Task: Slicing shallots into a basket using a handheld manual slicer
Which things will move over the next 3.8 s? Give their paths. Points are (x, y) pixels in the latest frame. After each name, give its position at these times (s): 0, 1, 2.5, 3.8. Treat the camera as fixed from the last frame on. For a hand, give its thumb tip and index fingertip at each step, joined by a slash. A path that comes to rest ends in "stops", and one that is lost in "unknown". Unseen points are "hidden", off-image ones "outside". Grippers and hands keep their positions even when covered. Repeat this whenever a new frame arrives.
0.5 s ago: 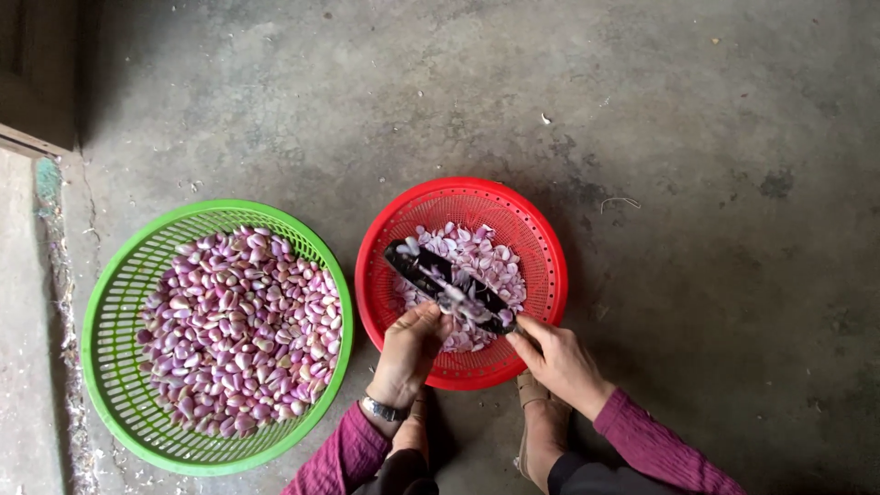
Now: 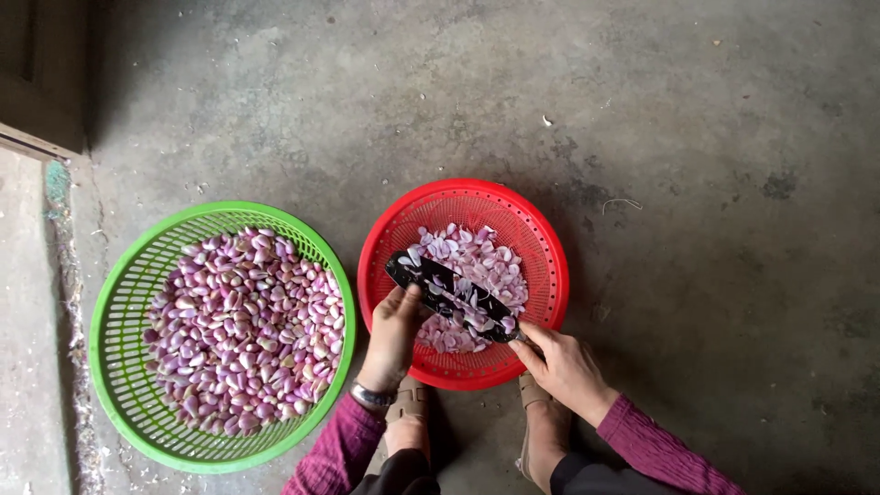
black handheld slicer: (454, 297) (484, 283) (447, 297) (449, 302)
left hand: (406, 282)/(421, 292) (299, 332)/(304, 316) (415, 307)/(410, 307) (411, 290)/(417, 283)
right hand: (514, 346)/(517, 325) (535, 342)/(540, 322) (507, 348)/(510, 326) (508, 349)/(514, 329)

